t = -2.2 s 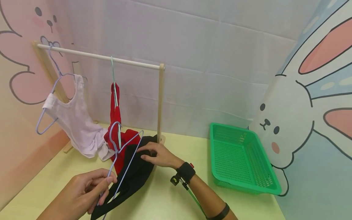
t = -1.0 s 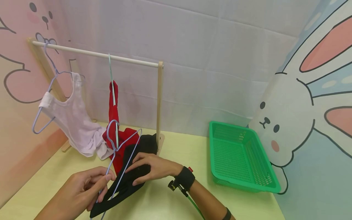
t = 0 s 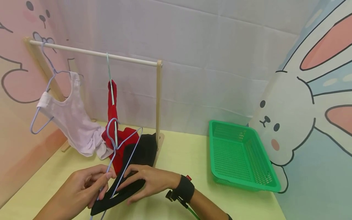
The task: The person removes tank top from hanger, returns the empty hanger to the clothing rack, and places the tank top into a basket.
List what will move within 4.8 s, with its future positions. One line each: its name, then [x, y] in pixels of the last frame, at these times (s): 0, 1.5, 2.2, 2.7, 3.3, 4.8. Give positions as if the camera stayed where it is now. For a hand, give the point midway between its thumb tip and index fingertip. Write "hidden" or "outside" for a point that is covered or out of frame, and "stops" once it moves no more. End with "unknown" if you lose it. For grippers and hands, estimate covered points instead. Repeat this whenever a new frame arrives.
black tank top: [132, 182] [136, 169] stops
blue wire hanger: [117, 161] [118, 160] [119, 159] [119, 159] [119, 158] [124, 156]
left hand: [111, 179] [113, 177] [115, 175] [115, 173] [116, 171] [121, 167]
right hand: [124, 197] [119, 197] [119, 200] [119, 203] [118, 207] [117, 214]

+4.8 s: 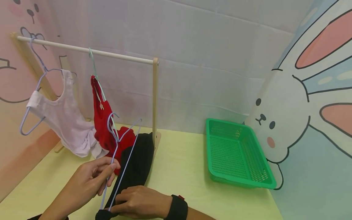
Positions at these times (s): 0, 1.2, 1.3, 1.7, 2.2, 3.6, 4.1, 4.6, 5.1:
blue wire hanger: [120, 156] [121, 156] [121, 156] [122, 155] [123, 154] [122, 151] [122, 148] [122, 144] [121, 137]
left hand: [117, 168] [120, 167] [120, 167] [121, 166] [121, 164] [121, 164] [120, 163] [119, 158] [119, 151]
right hand: [114, 216] outside outside outside outside [124, 194] [131, 182] [136, 169] [136, 161]

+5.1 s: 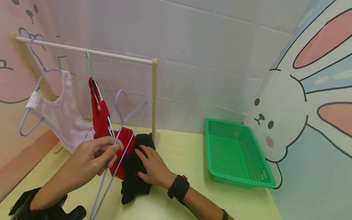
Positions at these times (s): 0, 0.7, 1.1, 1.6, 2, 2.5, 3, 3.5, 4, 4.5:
blue wire hanger: [122, 137] [121, 127] [121, 123] [123, 118] [124, 116] [123, 115] [126, 112] [126, 110] [126, 108] [124, 107]
left hand: [119, 151] [117, 141] [119, 135] [122, 129] [123, 127] [122, 126] [124, 121] [125, 118] [124, 116] [123, 116]

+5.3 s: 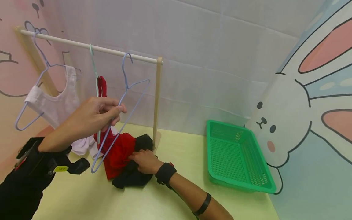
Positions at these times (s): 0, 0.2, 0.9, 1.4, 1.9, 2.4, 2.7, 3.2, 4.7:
black tank top: [134, 166] [134, 166] [136, 167] [137, 167] [138, 167] [139, 165] [139, 165] [141, 163] [144, 156]
right hand: [134, 162] [133, 162] [135, 161] [136, 159] [138, 157] [139, 151] [142, 153] [146, 153] [153, 143]

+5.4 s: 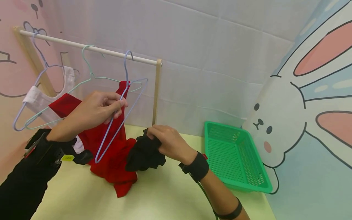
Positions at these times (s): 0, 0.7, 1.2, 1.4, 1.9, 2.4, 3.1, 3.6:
black tank top: [146, 152] [147, 149] [148, 146] [149, 145] [153, 144] [158, 142] [173, 137] [184, 133]
left hand: [125, 106] [123, 103] [124, 100] [125, 99] [126, 99] [128, 99] [131, 102] [133, 103]
right hand: [154, 139] [158, 135] [160, 132] [162, 131] [166, 131] [171, 130] [188, 126] [197, 123]

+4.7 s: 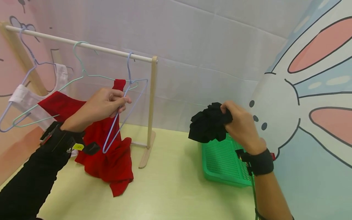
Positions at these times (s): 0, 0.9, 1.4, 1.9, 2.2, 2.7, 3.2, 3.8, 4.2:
black tank top: [209, 124] [221, 131] [226, 137] [224, 146] [222, 149] [221, 154] [222, 157] [223, 160] [222, 161]
right hand: [224, 114] [238, 122] [242, 128] [238, 136] [236, 140] [234, 144] [233, 146] [232, 149] [230, 152]

